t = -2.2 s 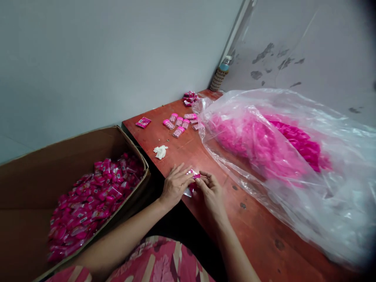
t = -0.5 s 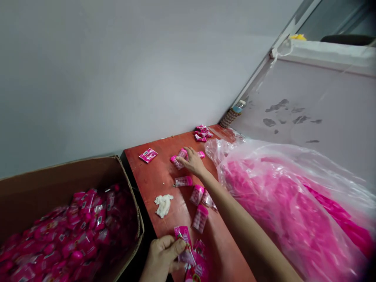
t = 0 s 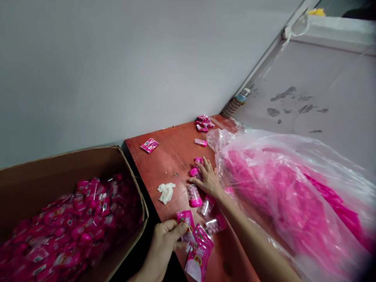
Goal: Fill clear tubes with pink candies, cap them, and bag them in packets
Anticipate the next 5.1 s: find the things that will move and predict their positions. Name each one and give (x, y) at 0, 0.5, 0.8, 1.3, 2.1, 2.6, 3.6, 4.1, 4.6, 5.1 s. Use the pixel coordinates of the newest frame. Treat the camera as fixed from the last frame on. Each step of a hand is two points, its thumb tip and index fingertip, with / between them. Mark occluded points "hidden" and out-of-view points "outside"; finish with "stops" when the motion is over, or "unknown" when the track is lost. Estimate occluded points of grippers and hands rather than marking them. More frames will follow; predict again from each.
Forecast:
pink printed packet: (187, 226) (188, 230) (188, 230) (189, 229) (182, 222) (181, 214) (218, 244) (209, 244) hidden hidden
pink printed packet: (197, 260) (197, 260) (197, 260) (197, 260) (197, 260) (197, 260) (197, 260) (197, 260) (197, 260) (202, 249)
clear candy tube with pink cap: (195, 175) (198, 176) (201, 177) (204, 178) (203, 176) hidden (213, 253) (209, 256) hidden hidden
clear candy tube with pink cap: (205, 165) (212, 173) (216, 172) stops
left hand: (188, 222)/(189, 233) (190, 228)/(189, 233) (190, 226)/(189, 233) (190, 224)/(189, 232) (182, 220)/(182, 220) (179, 210)/(180, 211) (231, 267)/(222, 270) (221, 267)/(217, 271) (200, 277)/(198, 251) (210, 275)/(215, 268)
right hand: (190, 179)/(195, 163) (191, 183)/(189, 176) (194, 174)/(194, 166) (199, 174)/(199, 176) (204, 180)/(207, 176) unknown

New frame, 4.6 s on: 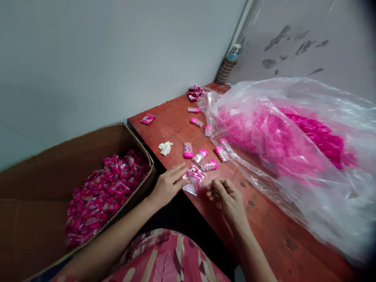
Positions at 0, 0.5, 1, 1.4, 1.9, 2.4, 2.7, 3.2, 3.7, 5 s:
pink printed packet: (193, 181) (195, 177) (195, 177) (189, 179) (185, 172) (182, 167) (185, 167) (189, 165) (193, 166) (185, 172)
clear candy tube with pink cap: (209, 166) (209, 166) (209, 166) (210, 164) (215, 168) (200, 183) (196, 182) (195, 181) (197, 181) (189, 180)
left hand: (185, 178)/(183, 167) (196, 183)/(197, 176) (194, 178)/(197, 183) (188, 175)/(187, 181) (185, 168)/(184, 173) (180, 163)/(181, 164) (184, 164)/(184, 167) (191, 168)/(192, 173) (199, 172)/(196, 179) (194, 182)/(192, 190)
right hand: (215, 181)/(213, 185) (207, 182)/(207, 178) (198, 177)/(204, 171) (202, 164)/(206, 161) (217, 168)/(221, 165) (198, 188)/(198, 191) (192, 187)/(192, 188) (191, 187)/(193, 188) (193, 186)/(194, 190) (193, 182)/(196, 186)

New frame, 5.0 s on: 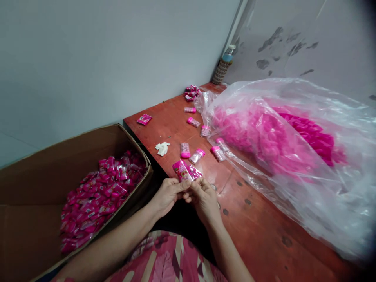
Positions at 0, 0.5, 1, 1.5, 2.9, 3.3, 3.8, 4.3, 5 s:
pink printed packet: (190, 180) (190, 180) (196, 175) (186, 180) (173, 168) (171, 166) (175, 163) (181, 162) (190, 163)
clear candy tube with pink cap: (197, 156) (197, 156) (197, 156) (197, 155) (192, 153) (195, 156) (186, 177) (189, 177) (194, 177)
left hand: (191, 182)/(190, 191) (191, 184)/(192, 172) (193, 180)/(197, 171) (187, 177)/(186, 184) (174, 166)/(174, 169) (171, 163)/(170, 164) (174, 161)/(175, 162) (186, 163)/(185, 167) (196, 169)/(195, 179)
right hand: (190, 182)/(194, 186) (208, 184)/(206, 190) (202, 176)/(206, 170) (194, 159)/(200, 161) (191, 159)/(190, 148) (194, 158)/(199, 159) (184, 183)/(186, 182) (187, 181)/(188, 182) (193, 179)/(191, 183)

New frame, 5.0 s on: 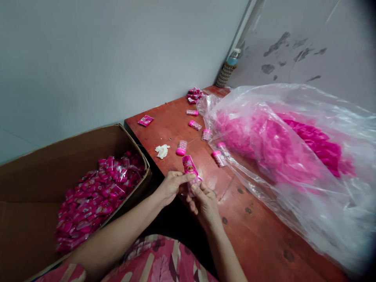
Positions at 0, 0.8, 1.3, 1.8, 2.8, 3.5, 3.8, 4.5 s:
pink printed packet: (190, 168) (192, 173) (185, 176) hidden hidden hidden hidden hidden
pink printed packet: (189, 187) (189, 187) (189, 187) (189, 187) (189, 182) (183, 169) (185, 169) (191, 169)
clear candy tube with pink cap: (219, 158) (219, 158) (219, 158) (219, 158) (219, 158) (214, 169) (197, 186) (197, 186)
left hand: (195, 175)/(194, 185) (196, 179)/(195, 187) (191, 184)/(192, 192) (190, 189)/(192, 178) (192, 180)/(190, 188) (182, 166)/(182, 167) (184, 165)/(184, 167) (195, 173)/(194, 180)
right hand: (192, 185)/(190, 189) (192, 187)/(192, 192) (192, 187)/(194, 185) (211, 185)/(210, 190) (211, 164)/(212, 163) (211, 170)/(215, 178) (194, 189)/(193, 197) (193, 187)/(192, 193)

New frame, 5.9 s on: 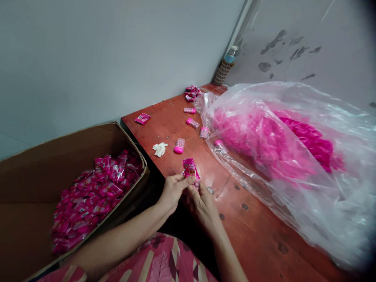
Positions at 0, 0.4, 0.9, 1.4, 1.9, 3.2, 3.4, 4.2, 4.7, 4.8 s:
pink printed packet: (190, 171) (185, 168) (179, 171) (185, 169) (187, 172) (181, 163) (188, 171) (191, 175) (196, 181) (192, 177)
clear candy tube with pink cap: (193, 184) (191, 181) (190, 184) (191, 186) (192, 189) (183, 180) (190, 188) (195, 191) (196, 195) (196, 194)
left hand: (196, 178)/(195, 185) (189, 171)/(189, 179) (186, 174)/(187, 183) (192, 175)/(191, 182) (194, 178)/(199, 182) (187, 169)/(186, 176) (192, 173)/(195, 177) (197, 181)/(197, 188) (201, 186)/(202, 195) (199, 184)/(200, 189)
right hand: (191, 185)/(191, 191) (197, 190)/(195, 188) (198, 190)/(197, 191) (196, 194)/(196, 196) (196, 197)/(195, 199) (193, 209)/(189, 211) (194, 201)/(194, 191) (195, 199)/(194, 199) (199, 201)/(196, 203) (197, 201)/(195, 204)

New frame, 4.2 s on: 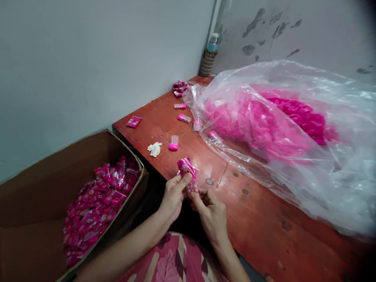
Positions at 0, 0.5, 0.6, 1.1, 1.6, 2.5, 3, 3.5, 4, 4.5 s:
pink printed packet: (186, 170) (192, 175) (188, 172) (191, 176) (185, 175) hidden hidden hidden hidden hidden
pink printed packet: (186, 179) (186, 179) (186, 179) (186, 179) (186, 179) (186, 179) (189, 178) (185, 173) (181, 175) (176, 172)
clear candy tube with pink cap: (214, 137) (214, 137) (214, 137) (214, 137) (214, 137) (214, 137) (214, 137) (214, 137) (213, 136) (209, 145)
left hand: (192, 175)/(194, 181) (197, 179)/(199, 187) (194, 177)/(197, 182) (199, 184)/(200, 195) (191, 181)/(192, 191) (179, 171)/(179, 158) (186, 180)/(191, 174) (185, 174)/(187, 181) (181, 169)/(181, 176) (175, 164)/(175, 167)
right hand: (193, 192)/(193, 192) (197, 193)/(195, 196) (196, 194)/(194, 197) (198, 192)/(197, 194) (190, 185)/(196, 188) (203, 181)/(203, 185) (200, 178)/(200, 177) (190, 167)/(192, 164) (206, 149)/(215, 138) (212, 148)/(212, 143)

